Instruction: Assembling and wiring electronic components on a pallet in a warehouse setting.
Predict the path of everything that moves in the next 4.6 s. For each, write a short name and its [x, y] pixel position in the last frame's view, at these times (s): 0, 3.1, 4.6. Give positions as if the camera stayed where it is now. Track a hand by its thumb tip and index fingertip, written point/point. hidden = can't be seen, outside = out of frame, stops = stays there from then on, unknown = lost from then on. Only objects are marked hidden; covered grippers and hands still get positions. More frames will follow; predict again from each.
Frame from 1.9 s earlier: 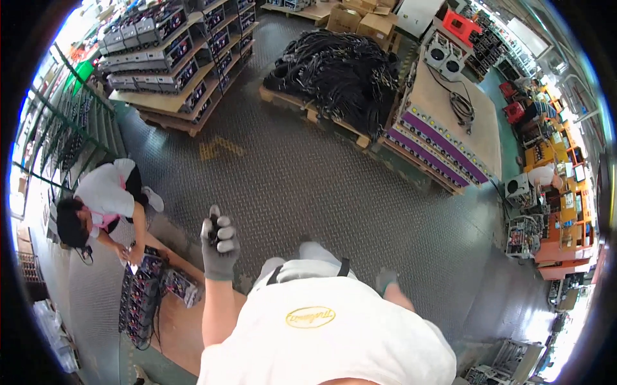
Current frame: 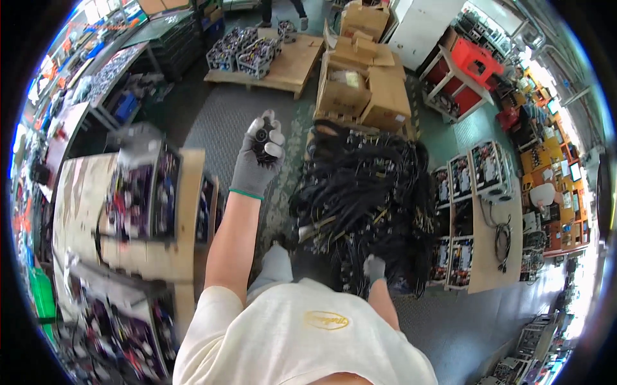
handful of small black plastic knobs: [262, 141] [76, 93] [64, 103]
clear plastic bag of black parts: hidden [71, 61] [56, 95]
left hand: [232, 132]/[245, 122] [72, 96]/[73, 93] [63, 100]/[65, 100]
right hand: [354, 258]/[358, 259] [161, 57]/[161, 58] [68, 93]/[68, 94]

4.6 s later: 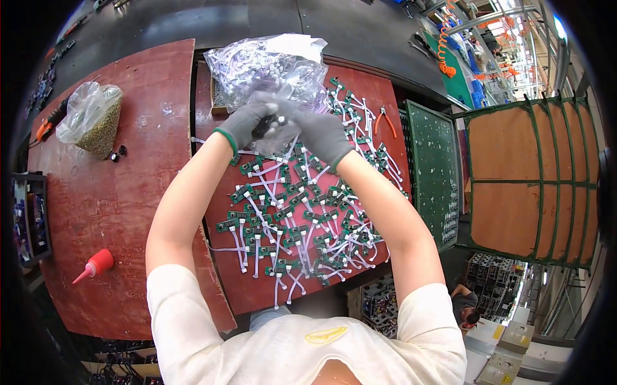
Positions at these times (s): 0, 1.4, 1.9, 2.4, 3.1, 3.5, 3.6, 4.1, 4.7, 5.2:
clear plastic bag of black parts: [276, 130] [261, 118] [267, 121] [265, 123] [265, 125] [264, 122] [268, 121] stops
small black plastic knob: [114, 157] [114, 157] [114, 157] [114, 157] [114, 157] [121, 181] [123, 186] hidden hidden hidden
left hand: [275, 105]/[279, 111] [121, 145]/[115, 140] [125, 153]/[125, 145] [119, 159]/[113, 158] [180, 133]/[170, 118] [119, 194]/[118, 184] [120, 192]/[120, 183] [150, 159]/[152, 148] [254, 116]/[255, 95] [279, 149]/[274, 116]
right hand: [306, 126]/[300, 121] [310, 134]/[307, 130] [309, 131]/[306, 127] [311, 140]/[306, 136] [310, 143]/[306, 137] [305, 140]/[299, 127] [309, 143]/[303, 124] [350, 216]/[354, 200] [364, 278]/[369, 268] [343, 326]/[343, 322]

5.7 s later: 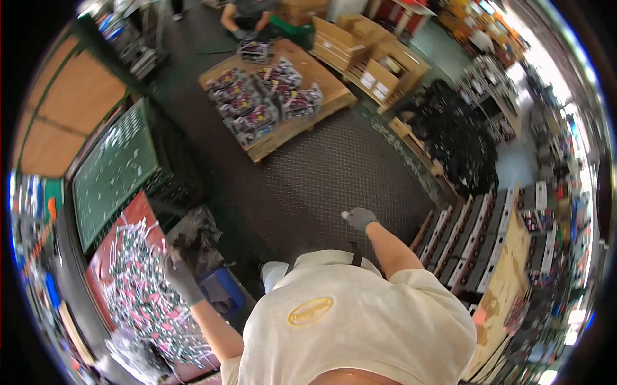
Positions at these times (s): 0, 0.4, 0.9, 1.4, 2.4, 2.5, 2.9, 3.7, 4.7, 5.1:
left hand: [172, 258]/[172, 255] [263, 146]/[258, 151] [346, 81]/[345, 85] [422, 92]/[418, 95] [495, 125]/[492, 125] [500, 134]/[497, 134] [513, 159]/[510, 159] [527, 190]/[524, 189] [534, 213]/[532, 212] [539, 215]/[538, 214]
right hand: [342, 215]/[349, 219] [394, 261]/[389, 270] [393, 224]/[392, 224] [386, 250]/[385, 252] [435, 208]/[433, 212] [436, 209]/[434, 213] [426, 208]/[424, 210] [422, 183]/[419, 184] [495, 228]/[493, 228] [516, 242]/[513, 243]

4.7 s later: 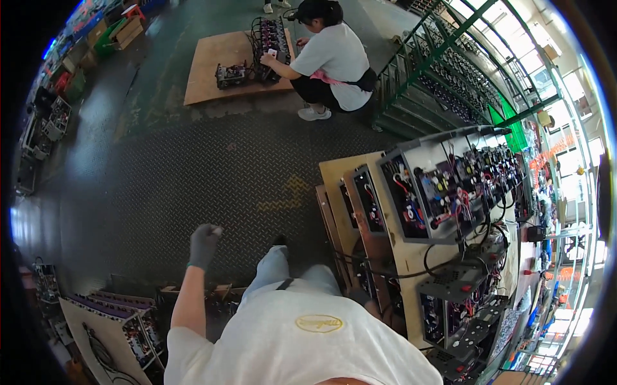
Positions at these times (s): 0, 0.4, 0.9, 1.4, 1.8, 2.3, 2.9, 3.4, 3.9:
left hand: [223, 230]/[220, 230] [198, 199]/[197, 200] [198, 123]/[197, 125] [179, 101]/[180, 102] [205, 57]/[207, 61] [256, 52]/[255, 54] [272, 38]/[273, 40] [316, 45]/[314, 48] [337, 42]/[335, 45]
right hand: [353, 291]/[354, 292] [294, 201]/[294, 202] [307, 160]/[309, 165] [284, 139]/[285, 144] [288, 124]/[289, 129] [332, 163]/[334, 166] [341, 103]/[341, 108] [392, 112]/[392, 116] [451, 38]/[463, 40]

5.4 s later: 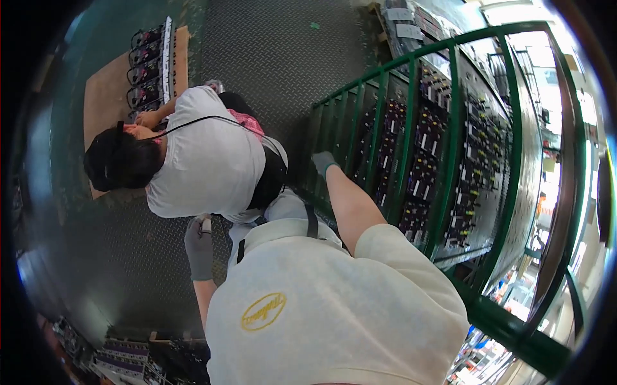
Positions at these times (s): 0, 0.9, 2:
left hand: [204, 224]/[205, 220] [197, 240]/[197, 235] [216, 197]/[215, 202]
right hand: [309, 155]/[310, 159] [314, 165]/[316, 165] [327, 93]/[328, 95]

